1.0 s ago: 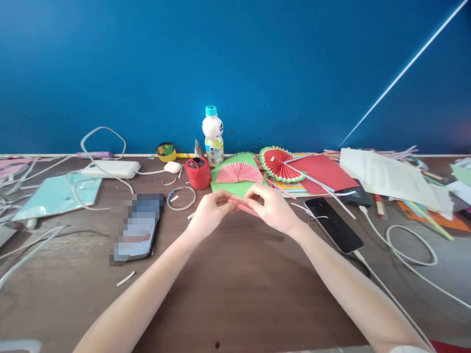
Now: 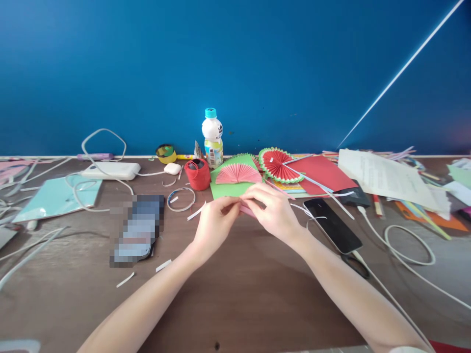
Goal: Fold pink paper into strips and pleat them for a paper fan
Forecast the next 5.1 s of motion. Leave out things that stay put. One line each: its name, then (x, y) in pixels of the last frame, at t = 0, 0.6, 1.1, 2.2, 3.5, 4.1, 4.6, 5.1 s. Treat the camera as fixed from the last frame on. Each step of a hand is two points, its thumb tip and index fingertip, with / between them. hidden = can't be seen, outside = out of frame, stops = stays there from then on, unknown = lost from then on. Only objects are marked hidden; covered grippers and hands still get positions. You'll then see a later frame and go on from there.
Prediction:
folded pink paper strip: (244, 207) (245, 209) (245, 209) (241, 189) (242, 218) (240, 216) (240, 220) (238, 221)
left hand: (238, 207)/(246, 206) (241, 208)/(249, 209) (240, 209)/(250, 207) (212, 180)/(211, 183) (235, 215)/(235, 220) (236, 214)/(238, 217) (235, 217)/(238, 221) (237, 216)/(237, 223)
right hand: (247, 199)/(243, 205) (249, 200)/(245, 207) (250, 200)/(246, 207) (287, 174)/(281, 173) (248, 212)/(244, 219) (240, 208)/(241, 214) (242, 211)/(243, 219) (242, 211)/(243, 220)

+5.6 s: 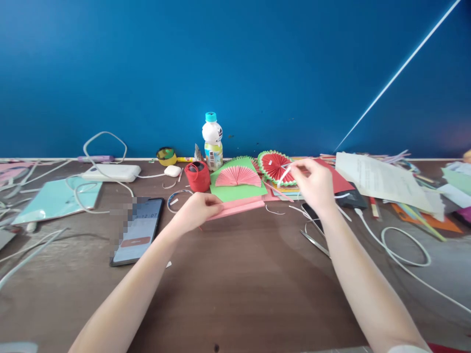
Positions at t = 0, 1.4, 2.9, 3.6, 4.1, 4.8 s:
folded pink paper strip: (234, 208) (237, 226) (234, 233) (233, 237) (233, 241) (232, 246)
left hand: (224, 208)/(220, 214) (220, 230)/(223, 230) (223, 240)/(222, 248) (227, 247)/(225, 252) (226, 257)/(222, 261) (214, 261)/(218, 266)
right hand: (294, 169)/(289, 170) (254, 230)/(252, 230) (254, 239)/(251, 245) (247, 246)/(251, 249) (251, 253)/(253, 256) (252, 251)/(253, 256)

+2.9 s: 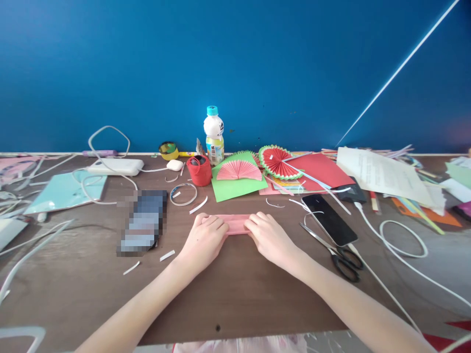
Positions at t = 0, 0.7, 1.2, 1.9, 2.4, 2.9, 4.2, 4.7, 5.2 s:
folded pink paper strip: (234, 225) (233, 228) (233, 231) (232, 236) (232, 231) (234, 228) stops
left hand: (224, 231)/(223, 238) (227, 237)/(225, 242) (226, 246)/(222, 250) (214, 250)/(219, 254) (214, 241)/(213, 251) (212, 237)/(217, 243) (209, 229)/(210, 236) stops
right hand: (253, 230)/(250, 236) (246, 236)/(250, 239) (250, 243)/(252, 246) (251, 241)/(252, 246) (250, 232)/(251, 238) (255, 233)/(257, 237) (257, 223)/(260, 228) (258, 223)/(261, 227) (255, 219)/(260, 222)

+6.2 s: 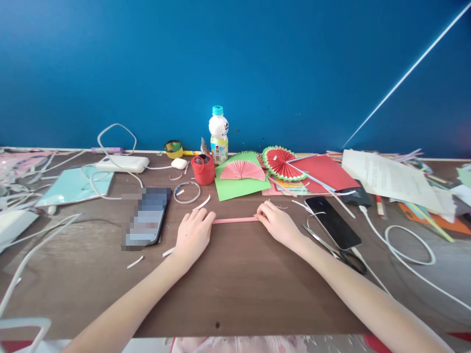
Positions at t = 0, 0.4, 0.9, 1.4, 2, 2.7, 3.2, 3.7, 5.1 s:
folded pink paper strip: (235, 221) (236, 219) (237, 220) (239, 221) (237, 220) (233, 206) stops
stack of multicolored paper: (288, 186) (288, 186) (288, 186) (288, 186) (288, 186) (288, 186) (288, 184) (288, 183) (290, 168)
left hand: (208, 220)/(211, 223) (210, 230)/(226, 217) (217, 234)/(226, 218) (216, 235)/(222, 221) (205, 234)/(215, 221) (209, 215)/(213, 205) (254, 205)/(262, 202) (273, 199)/(277, 188) (292, 189)/(291, 184)
right hand: (258, 214)/(260, 219) (257, 213)/(252, 215) (238, 233)/(228, 221) (271, 234)/(258, 223) (271, 228)/(261, 223) (277, 191)/(274, 189) (299, 183)/(291, 184) (288, 190)/(286, 188) (294, 172)/(284, 172)

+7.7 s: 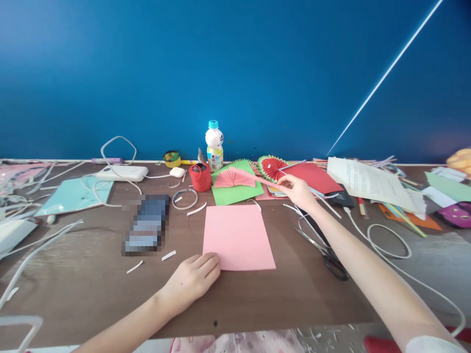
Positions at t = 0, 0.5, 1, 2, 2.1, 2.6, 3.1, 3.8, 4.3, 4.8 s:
left hand: (214, 270)/(219, 269) (218, 260)/(224, 257) (221, 255)/(217, 261) (214, 256)/(204, 261) (211, 257)/(201, 261) (198, 257)/(236, 261) (200, 255)/(238, 263) (212, 261)/(210, 268) (211, 253)/(211, 261) (212, 248)/(210, 254)
right hand: (275, 188)/(277, 188) (273, 205)/(272, 207) (256, 253)/(262, 259) (258, 252)/(268, 255) (260, 251)/(270, 254) (274, 251)/(248, 251) (275, 255)/(241, 260) (270, 258)/(271, 262) (269, 248)/(274, 257) (271, 248)/(275, 256)

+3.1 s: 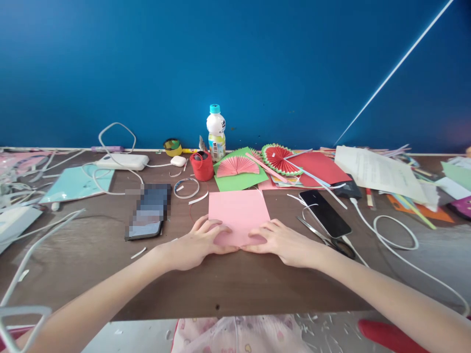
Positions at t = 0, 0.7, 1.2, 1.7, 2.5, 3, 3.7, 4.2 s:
left hand: (201, 243)/(240, 251) (213, 249)/(212, 255) (213, 242)/(212, 248) (214, 237)/(211, 242) (215, 245)/(241, 243) (202, 245)/(221, 246) (214, 240)/(211, 245) (216, 236)/(213, 243)
right hand: (276, 244)/(242, 249) (271, 247)/(273, 250) (271, 237)/(275, 246) (273, 238)/(277, 245) (275, 243)/(243, 244) (290, 246)/(265, 247) (275, 240)/(273, 247) (274, 234)/(276, 244)

